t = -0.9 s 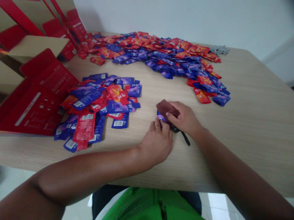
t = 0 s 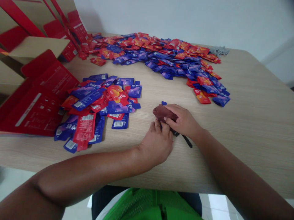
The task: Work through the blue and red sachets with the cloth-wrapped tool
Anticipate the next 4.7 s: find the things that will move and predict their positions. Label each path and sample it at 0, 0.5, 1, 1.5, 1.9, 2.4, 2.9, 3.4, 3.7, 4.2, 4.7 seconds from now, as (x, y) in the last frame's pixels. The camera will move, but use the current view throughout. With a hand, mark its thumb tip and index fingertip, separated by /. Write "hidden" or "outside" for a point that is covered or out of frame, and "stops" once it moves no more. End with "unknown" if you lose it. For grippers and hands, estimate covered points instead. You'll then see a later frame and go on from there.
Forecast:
right hand: (168, 118)/(161, 108) (171, 112)/(167, 104) (167, 118)/(160, 108) (170, 113)/(166, 104) (167, 118)/(161, 108) (170, 112)/(168, 103) (167, 117)/(162, 107) (170, 113)/(167, 104) (168, 118)/(162, 107) (169, 113)/(166, 104) (167, 118)/(162, 107)

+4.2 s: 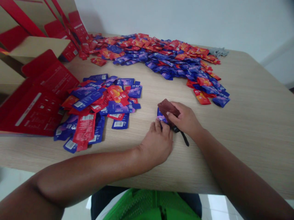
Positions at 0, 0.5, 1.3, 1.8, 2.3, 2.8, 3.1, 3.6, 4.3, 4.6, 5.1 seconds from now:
tool wrapped in maroon cloth: (171, 114) (169, 117) (169, 117) (171, 114) (169, 117) (174, 111) (175, 110) (174, 111) (173, 114) (173, 114) (177, 108)
blue sachet: (162, 117) (162, 119) (162, 119) (162, 117) (162, 119) (164, 116) (163, 116) (164, 114) (163, 116) (164, 118) (167, 122)
left hand: (172, 141)/(168, 128) (172, 141)/(169, 127) (171, 141)/(169, 127) (172, 141)/(168, 128) (172, 141)/(169, 127) (172, 141)/(167, 131) (172, 142)/(167, 131) (165, 129)/(166, 126) (165, 133)/(167, 120) (168, 133)/(167, 120) (165, 127)/(163, 121)
right hand: (169, 114)/(166, 105) (167, 118)/(162, 107) (167, 119)/(162, 107) (169, 114)/(166, 105) (167, 118)/(162, 107) (174, 110)/(172, 102) (174, 109)/(173, 102) (172, 110)/(170, 102) (171, 113)/(167, 104) (171, 113)/(166, 105) (176, 106)/(175, 98)

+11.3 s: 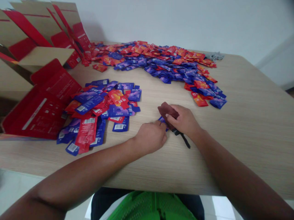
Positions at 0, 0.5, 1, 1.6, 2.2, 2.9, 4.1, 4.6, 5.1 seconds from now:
blue sachet: (163, 122) (162, 122) (163, 122) (163, 122) (162, 122) (162, 121) (165, 126) (165, 124) (166, 116)
left hand: (164, 133)/(163, 130) (164, 133)/(163, 129) (165, 133)/(163, 129) (164, 133)/(163, 129) (165, 133)/(163, 129) (164, 133)/(163, 129) (164, 128)/(161, 124) (165, 129)/(162, 121) (160, 124)/(165, 115)
right hand: (168, 116)/(166, 109) (167, 119)/(163, 110) (167, 117)/(165, 110) (167, 117)/(165, 110) (167, 118)/(163, 110) (166, 118)/(163, 111) (167, 116)/(165, 110) (169, 114)/(168, 110) (174, 108)/(174, 103)

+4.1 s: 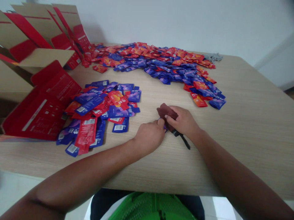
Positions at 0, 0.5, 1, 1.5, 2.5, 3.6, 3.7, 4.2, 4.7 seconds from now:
tool wrapped in maroon cloth: (170, 117) (171, 116) (174, 113) (170, 118) (170, 118) (172, 115) (172, 115) (171, 116) (168, 119)
blue sachet: (164, 126) (164, 125) (166, 116) (158, 116) (159, 118) (160, 117) (160, 116) (160, 117) (159, 120)
left hand: (164, 129)/(161, 125) (165, 129)/(161, 122) (160, 125)/(164, 116) (165, 132)/(163, 129) (165, 133)/(164, 131) stops
right hand: (167, 116)/(165, 110) (169, 114)/(167, 110) (174, 109)/(173, 104) (168, 116)/(166, 108) (167, 117)/(164, 109) (169, 114)/(168, 107) (169, 113)/(168, 106) (168, 115)/(167, 107) (166, 121)/(160, 113)

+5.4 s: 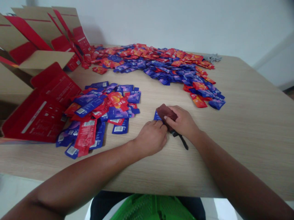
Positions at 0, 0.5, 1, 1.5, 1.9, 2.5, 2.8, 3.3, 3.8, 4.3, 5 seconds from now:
left hand: (166, 135)/(164, 133) (166, 135)/(164, 132) (166, 135)/(164, 132) (166, 135)/(164, 133) (166, 135)/(164, 133) (166, 135)/(164, 133) (166, 135)/(164, 133) (166, 135)/(164, 133) (166, 135)/(164, 133) (165, 135)/(164, 133) (160, 128)/(163, 124)

